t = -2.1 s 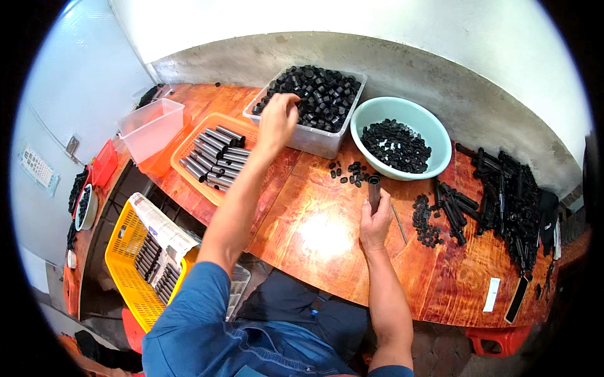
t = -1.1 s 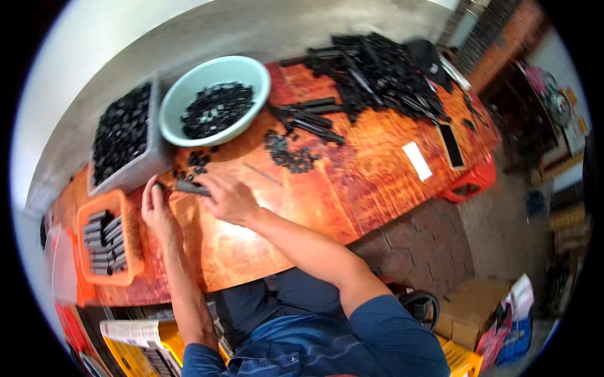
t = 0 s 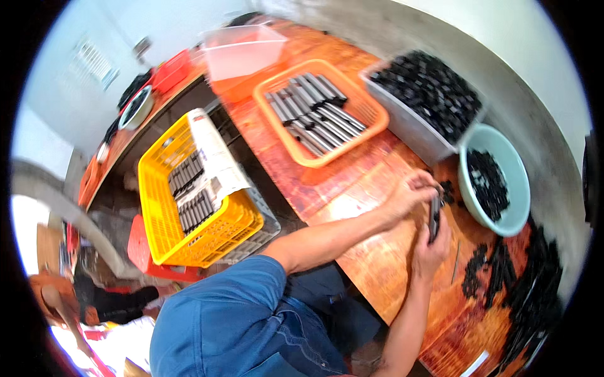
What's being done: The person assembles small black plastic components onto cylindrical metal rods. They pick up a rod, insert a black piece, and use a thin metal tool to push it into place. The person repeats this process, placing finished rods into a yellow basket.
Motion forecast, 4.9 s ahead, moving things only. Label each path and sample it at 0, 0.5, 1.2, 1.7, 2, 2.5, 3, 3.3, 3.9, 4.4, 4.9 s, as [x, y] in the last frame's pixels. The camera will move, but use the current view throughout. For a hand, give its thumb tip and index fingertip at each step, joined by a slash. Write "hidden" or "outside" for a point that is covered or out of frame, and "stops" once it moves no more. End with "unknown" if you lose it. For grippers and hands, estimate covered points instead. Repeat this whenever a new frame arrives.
metal tube with side hole: [434, 217] [443, 225] [427, 228] [426, 225] [426, 221] [424, 227] [429, 227] [428, 224] [427, 219] [430, 218] [421, 208]
black cylindrical plastic plug: [437, 191] [446, 199] hidden hidden hidden hidden hidden hidden hidden hidden hidden
left hand: [435, 193]/[433, 184] [446, 199]/[444, 193] [432, 193]/[443, 202] [428, 192]/[436, 197] [427, 182]/[431, 190] [427, 187]/[438, 197] [436, 191]/[443, 207] [432, 187]/[432, 216] [425, 176]/[443, 201] [429, 184]/[445, 201] [429, 183]/[441, 192]
right hand: [428, 225]/[441, 209] [437, 229]/[451, 218] [420, 235]/[435, 227] [417, 237]/[425, 226] [423, 235]/[438, 218] [419, 237]/[433, 225] [424, 237]/[435, 228] [421, 234]/[434, 224] [420, 231]/[434, 222] [423, 232]/[434, 224] [459, 245]/[464, 245]

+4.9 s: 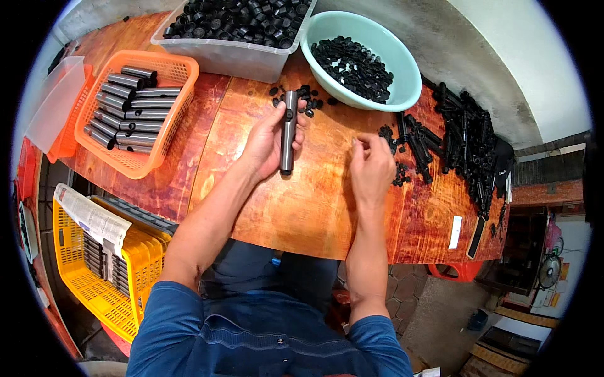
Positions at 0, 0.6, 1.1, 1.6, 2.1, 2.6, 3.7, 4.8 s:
metal tube with side hole: [288, 132] [301, 139] [306, 141] [308, 144] [305, 146] [306, 146] [306, 153] [306, 148]
thin metal tool: [362, 155] [362, 148] [341, 155] [335, 154] [338, 152] [329, 157] [348, 151] [343, 148]
left hand: [280, 103]/[302, 104] [298, 114]/[318, 114] [302, 117]/[322, 114] [307, 121]/[322, 114] [306, 120]/[321, 118] [307, 120]/[322, 118] [310, 126]/[327, 128] [305, 121]/[326, 121]
right hand: [355, 145]/[360, 141] [365, 142]/[367, 129] [334, 152]/[341, 148] [328, 151]/[332, 145] [335, 150]/[332, 143] [324, 152]/[323, 145] [348, 146]/[339, 141] [343, 145]/[337, 139]

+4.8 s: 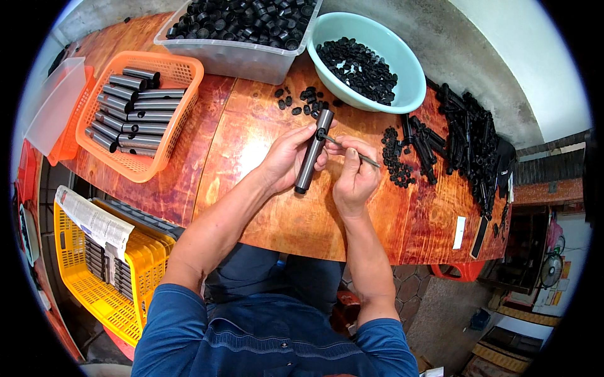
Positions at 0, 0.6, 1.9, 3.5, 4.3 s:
metal tube with side hole: [313, 151] [313, 151] [301, 134] [278, 134] [288, 130]
left hand: [312, 123]/[333, 123] [310, 124]/[331, 122] [292, 110]/[304, 117] [244, 94]/[282, 122] [266, 97]/[287, 105]
right hand: [351, 147]/[345, 141] [365, 144]/[355, 140] [346, 146]/[352, 144] [333, 144]/[336, 141] [299, 159]/[305, 144]

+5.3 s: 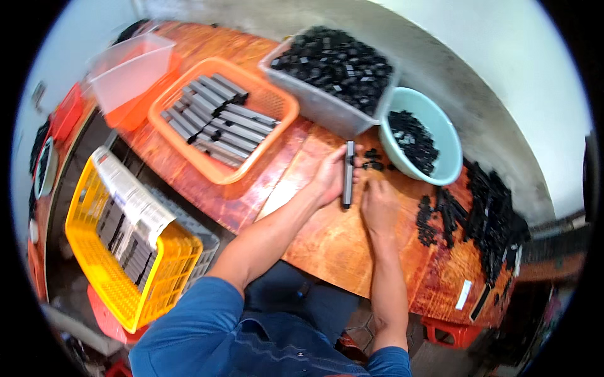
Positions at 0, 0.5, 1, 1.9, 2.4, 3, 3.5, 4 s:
metal tube with side hole: [348, 174] [351, 175] [350, 175] [355, 182] [361, 192] [361, 194] [357, 197] [355, 199]
left hand: [344, 144]/[361, 148] [348, 145]/[364, 149] [348, 144]/[364, 150] [358, 158]/[369, 158] [366, 169]/[375, 167] [371, 175]/[377, 178] [371, 178]/[377, 181] [370, 178]/[374, 186]

